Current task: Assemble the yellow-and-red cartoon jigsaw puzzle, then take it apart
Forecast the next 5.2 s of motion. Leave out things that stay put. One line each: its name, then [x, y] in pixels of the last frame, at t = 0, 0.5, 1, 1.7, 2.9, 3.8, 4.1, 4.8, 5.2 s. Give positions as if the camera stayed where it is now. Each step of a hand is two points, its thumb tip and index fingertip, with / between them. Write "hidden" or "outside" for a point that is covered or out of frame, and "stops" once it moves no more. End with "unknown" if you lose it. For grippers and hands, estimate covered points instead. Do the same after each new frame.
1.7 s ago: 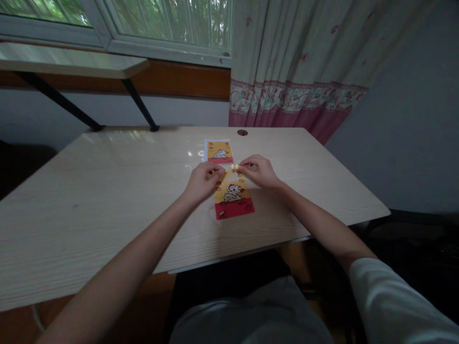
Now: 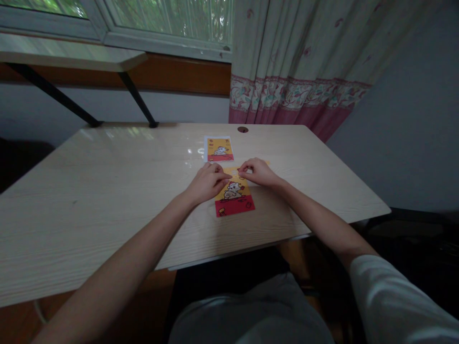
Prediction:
small yellow puzzle piece: hidden hidden [269, 162] [267, 164] [236, 170] [232, 171] [232, 172] [232, 171] hidden
left hand: [228, 181]/[232, 179] [226, 179]/[230, 175] [217, 175]/[220, 172] [217, 175]/[220, 173] [219, 176]/[223, 174] [219, 177]/[223, 175] stops
right hand: [239, 175]/[239, 174] [248, 166]/[247, 165] [270, 164]/[268, 163] [268, 166]/[267, 164] [237, 170]/[237, 169] [236, 173]/[235, 175] [234, 172]/[234, 175] [259, 161]/[260, 161] [258, 165]/[258, 163]

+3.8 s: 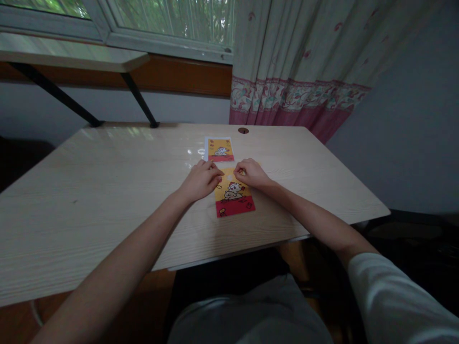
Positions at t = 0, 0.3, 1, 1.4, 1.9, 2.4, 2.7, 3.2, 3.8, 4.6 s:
small yellow puzzle piece: hidden hidden [259, 164] [260, 164] [246, 165] [230, 175] [230, 176] [230, 177] [230, 178] hidden
left hand: [220, 177]/[223, 176] [220, 177]/[224, 176] [221, 176]/[224, 175] [223, 179]/[223, 176] [220, 177]/[220, 171] [219, 178]/[220, 172] [219, 178]/[220, 172] [219, 178]/[220, 172] [224, 183]/[227, 179] [222, 192]/[217, 170]
right hand: [236, 173]/[236, 175] [235, 172]/[235, 175] [260, 162]/[261, 162] [258, 166]/[258, 163] [244, 167]/[245, 164] [229, 177]/[228, 176] [230, 177]/[228, 175] [229, 177]/[230, 178] [234, 180]/[230, 178] [244, 192]/[237, 166]

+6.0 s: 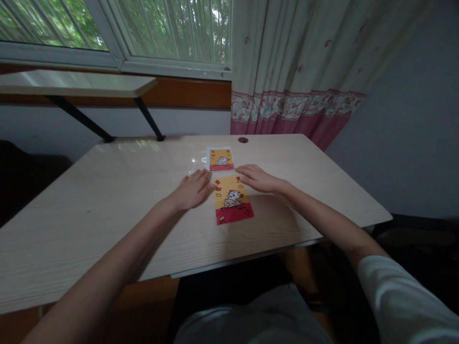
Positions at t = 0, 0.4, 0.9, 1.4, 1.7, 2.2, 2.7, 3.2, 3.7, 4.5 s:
yellow-and-red cartoon jigsaw puzzle: [232, 199] [232, 199] [232, 199] [232, 199] [233, 199] [233, 199] [233, 199] [233, 199] [236, 199] [252, 193]
white-bordered cartoon reference card: [220, 159] [223, 159] [263, 174] [268, 186] [268, 191] [267, 191] [267, 191] [267, 191] [268, 191] [288, 177]
left hand: [214, 185]/[211, 175] [214, 187]/[212, 175] [220, 206]/[215, 181] [217, 215]/[213, 181] [216, 215]/[213, 180] [216, 215]/[214, 181] [218, 216]/[214, 181] [216, 216]/[214, 181] [225, 218]/[224, 186] [245, 211]/[244, 205]
right hand: [239, 180]/[233, 171] [236, 168]/[230, 163] [273, 182]/[268, 177] [278, 190]/[272, 174] [278, 197]/[271, 176] [281, 179]/[274, 174] [282, 177]/[275, 173] [282, 178]/[275, 173] [272, 195]/[267, 184] [288, 183]/[285, 177]

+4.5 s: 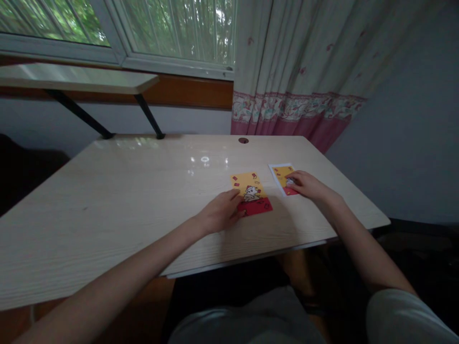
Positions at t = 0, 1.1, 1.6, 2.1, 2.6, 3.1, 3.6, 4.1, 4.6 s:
yellow-and-red cartoon jigsaw puzzle: [251, 194] [316, 183] [321, 182] stops
white-bordered cartoon reference card: [288, 179] [298, 156] [300, 156] [299, 155] [303, 156] stops
left hand: [243, 212]/[243, 206] [318, 198]/[311, 190] [324, 197]/[317, 190] [289, 187]/[287, 179] [224, 173]/[217, 164] [224, 173]/[217, 164] unknown
right hand: [288, 185]/[284, 179] [298, 160]/[297, 157] [302, 161]/[300, 157] [289, 157]/[290, 153] [231, 169]/[239, 159] [232, 170]/[241, 161] unknown

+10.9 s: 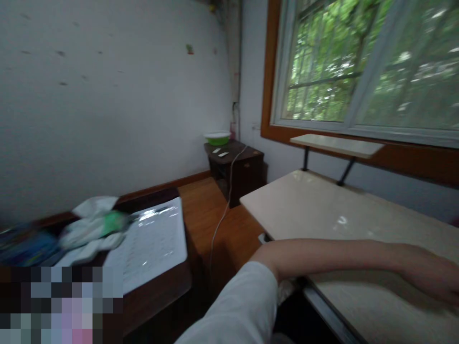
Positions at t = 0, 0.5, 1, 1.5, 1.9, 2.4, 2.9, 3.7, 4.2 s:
white-bordered cartoon reference card: hidden hidden outside outside [405, 245] [369, 223] [380, 239] [381, 243] [371, 236]

